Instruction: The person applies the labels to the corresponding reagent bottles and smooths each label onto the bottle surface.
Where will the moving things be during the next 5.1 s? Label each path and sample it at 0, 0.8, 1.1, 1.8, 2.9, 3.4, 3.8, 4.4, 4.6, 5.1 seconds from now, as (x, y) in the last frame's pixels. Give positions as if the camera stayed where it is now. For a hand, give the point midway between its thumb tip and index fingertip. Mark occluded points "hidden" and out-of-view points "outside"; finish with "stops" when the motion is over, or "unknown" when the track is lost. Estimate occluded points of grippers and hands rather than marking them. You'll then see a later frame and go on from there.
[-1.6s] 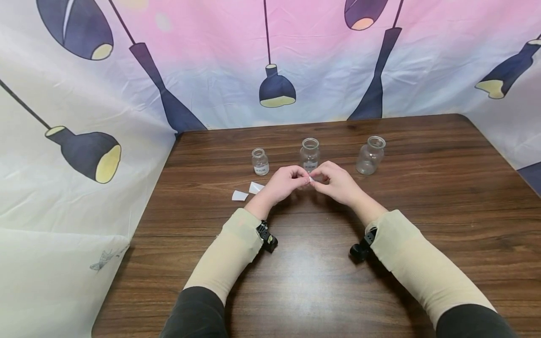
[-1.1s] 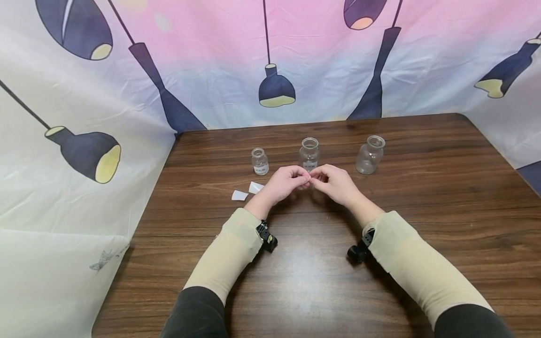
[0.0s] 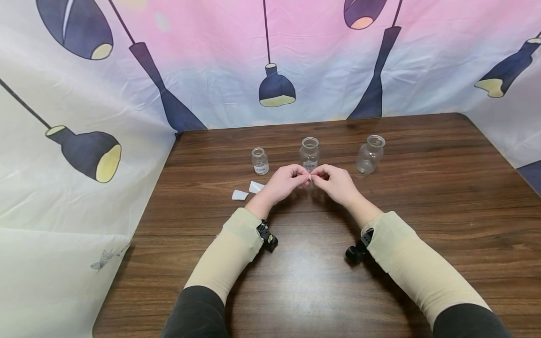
white printed label: (310, 177) (311, 171) (313, 170) (318, 168) (328, 172) (332, 171) stops
white label backing paper: (309, 177) (309, 172) (307, 172) (301, 172) (276, 182) (265, 187) (263, 194) stops
left hand: (302, 177) (295, 175) (293, 174) (286, 175) (262, 185) (252, 190) (251, 196) (248, 199) (245, 195) (248, 190)
right hand: (306, 176) (313, 173) (316, 172) (321, 170) (333, 171) (336, 171) stops

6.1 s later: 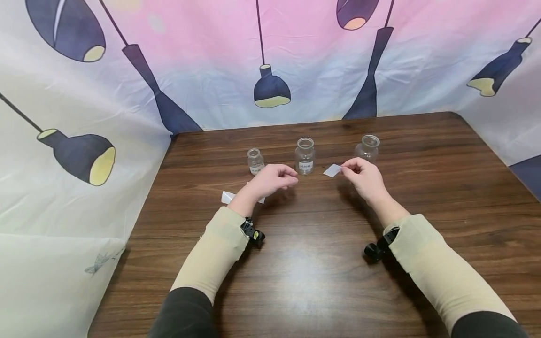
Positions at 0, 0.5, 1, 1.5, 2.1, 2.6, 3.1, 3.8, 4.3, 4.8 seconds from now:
white printed label: (332, 170) (331, 171) (332, 172) (332, 173) (337, 172) (338, 168) (340, 169) (344, 170) (348, 171) (353, 171)
left hand: (291, 179) (306, 178) (319, 177) (323, 176) (326, 172) (327, 169) (330, 170) (332, 168) (334, 171) (340, 169)
right hand: (336, 169) (335, 171) (334, 171) (334, 172) (338, 172) (339, 171) (342, 166) (344, 168) (349, 169) (356, 170)

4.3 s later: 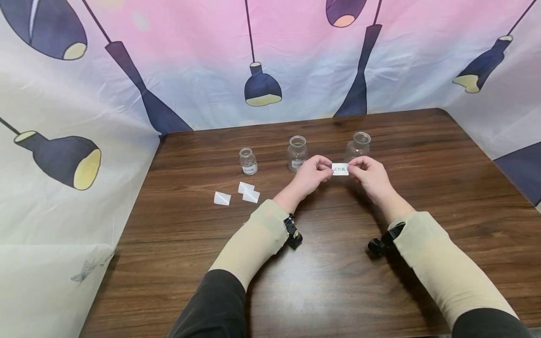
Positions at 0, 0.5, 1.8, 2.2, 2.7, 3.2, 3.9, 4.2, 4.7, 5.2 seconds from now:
white printed label: (340, 169) (345, 169) (359, 164) stops
left hand: (327, 169) (333, 166) (348, 166) (348, 165) (349, 165) (349, 165) (343, 157) (343, 153) (349, 148) (348, 149)
right hand: (342, 167) (348, 167) (362, 164) (361, 163) (361, 162) (361, 160) (364, 156) (363, 152) (360, 147) (357, 150)

